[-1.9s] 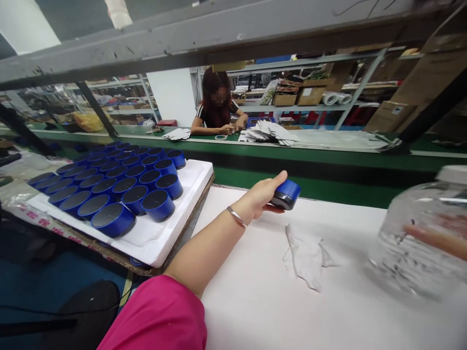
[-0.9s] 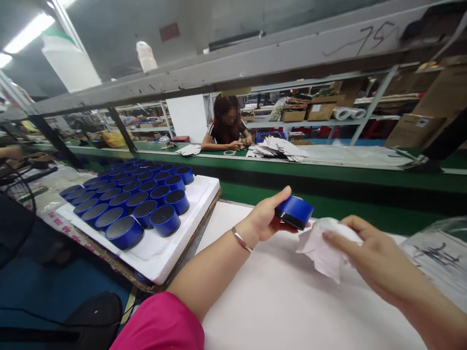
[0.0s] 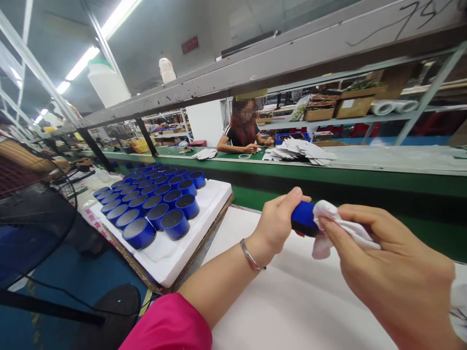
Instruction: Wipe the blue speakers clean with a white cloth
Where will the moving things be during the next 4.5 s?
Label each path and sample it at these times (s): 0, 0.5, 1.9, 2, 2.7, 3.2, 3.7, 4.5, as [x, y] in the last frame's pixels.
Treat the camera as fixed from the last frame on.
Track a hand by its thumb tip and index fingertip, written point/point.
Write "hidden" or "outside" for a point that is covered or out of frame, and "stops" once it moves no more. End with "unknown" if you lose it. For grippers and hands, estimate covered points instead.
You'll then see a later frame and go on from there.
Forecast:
round blue speaker: [305, 219] [308, 222] [308, 222] [307, 222] [308, 221] [313, 229] [316, 234] [307, 220]
white cloth: [337, 229] [344, 232] [378, 222] [359, 230] [345, 232] [342, 231] [344, 229] [352, 223]
left hand: [299, 186]/[311, 204] [307, 187]/[314, 213] [301, 185]/[325, 213] [301, 185]/[321, 213] [308, 187]/[311, 214] [315, 197]/[314, 225] [319, 198]/[313, 222] [282, 180]/[323, 208]
right hand: [329, 215]/[330, 218] [326, 215]/[335, 221] [363, 208]/[375, 207] [339, 214]/[349, 214] [328, 216]/[333, 221] [328, 218]/[331, 224] [329, 215]/[330, 220] [338, 211]/[349, 216]

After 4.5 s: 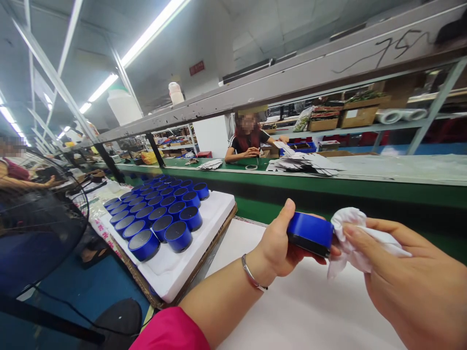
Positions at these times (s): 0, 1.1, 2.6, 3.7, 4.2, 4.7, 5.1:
round blue speaker: [310, 234] [314, 231] [326, 255] [321, 246] [336, 254] [316, 232] [318, 237]
white cloth: [354, 239] [351, 241] [339, 240] [342, 242] [362, 239] [380, 236] [354, 242]
left hand: [283, 193]/[326, 222] [296, 193]/[312, 207] [314, 220]/[318, 243] [306, 217]/[315, 239] [319, 211]/[334, 235] [326, 222]/[320, 215] [324, 222]/[331, 220]
right hand: [340, 226]/[354, 231] [342, 226]/[351, 233] [324, 230]/[327, 232] [324, 233]/[328, 240] unknown

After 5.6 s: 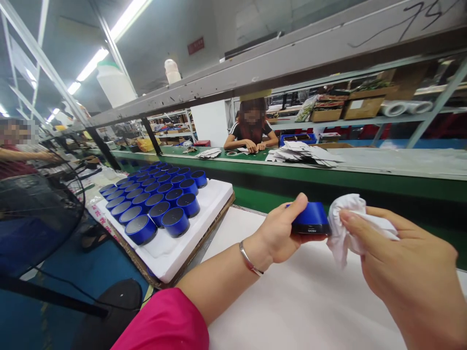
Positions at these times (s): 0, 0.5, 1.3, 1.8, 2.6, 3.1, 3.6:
white cloth: [350, 226] [334, 225] [340, 232] [335, 240] [343, 246] [331, 246] [364, 254]
left hand: [312, 186]/[312, 208] [319, 184]/[312, 214] [312, 182]/[304, 205] [322, 191]/[307, 204] [318, 193]/[300, 202] [318, 195]/[301, 201] [316, 188]/[302, 201]
right hand: [339, 212]/[349, 214] [324, 214]/[327, 216] [322, 220]/[328, 223] [321, 224]/[328, 225] [328, 238]/[329, 246] [327, 241]/[310, 236] [332, 236]/[348, 250]

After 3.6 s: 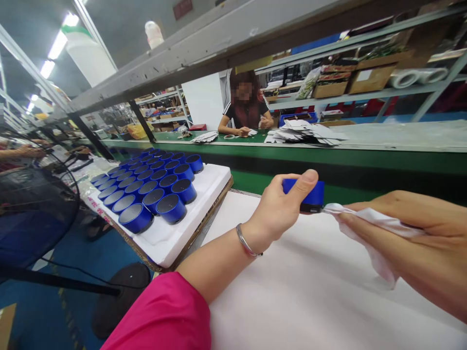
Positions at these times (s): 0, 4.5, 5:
white cloth: [372, 231] [372, 247] [369, 228]
left hand: [322, 164]/[305, 180] [299, 166]/[311, 178] [308, 176]/[316, 169]
right hand: [338, 215]/[353, 228] [351, 212]/[339, 204] [363, 204]/[356, 195]

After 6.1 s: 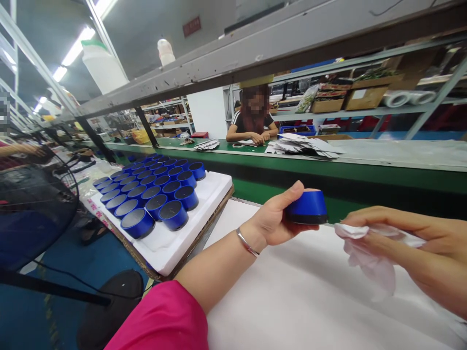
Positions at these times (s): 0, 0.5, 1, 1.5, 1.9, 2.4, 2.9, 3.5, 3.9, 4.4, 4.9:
round blue speaker: [305, 207] [319, 214] [315, 202] [309, 209] [309, 210] [303, 206] [301, 203] [303, 206] [299, 205] [314, 210] [326, 218]
white cloth: [369, 253] [355, 257] [344, 260] [374, 254] [354, 242] [332, 230] [332, 233] [353, 233] [359, 234] [366, 235] [380, 239]
left hand: [301, 176]/[320, 193] [320, 187]/[320, 193] [296, 180]/[334, 192] [312, 185]/[322, 202] [330, 189]/[316, 192] [328, 187]/[305, 186] [324, 190]/[300, 185] [330, 190]/[303, 187] [331, 194]/[298, 185] [345, 192]/[316, 192] [355, 242]/[322, 182]

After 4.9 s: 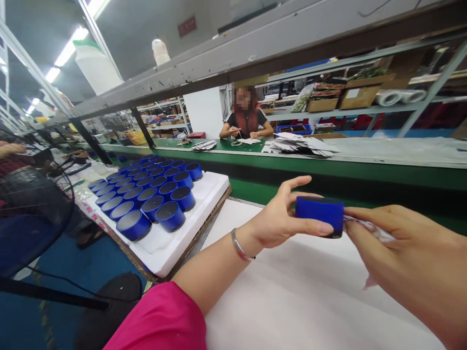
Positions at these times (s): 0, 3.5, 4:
round blue speaker: [320, 216] [317, 226] [316, 223]
white cloth: [372, 235] [325, 307] [325, 307]
left hand: [347, 238]/[316, 181] [351, 214]/[323, 223] [343, 211]/[323, 219]

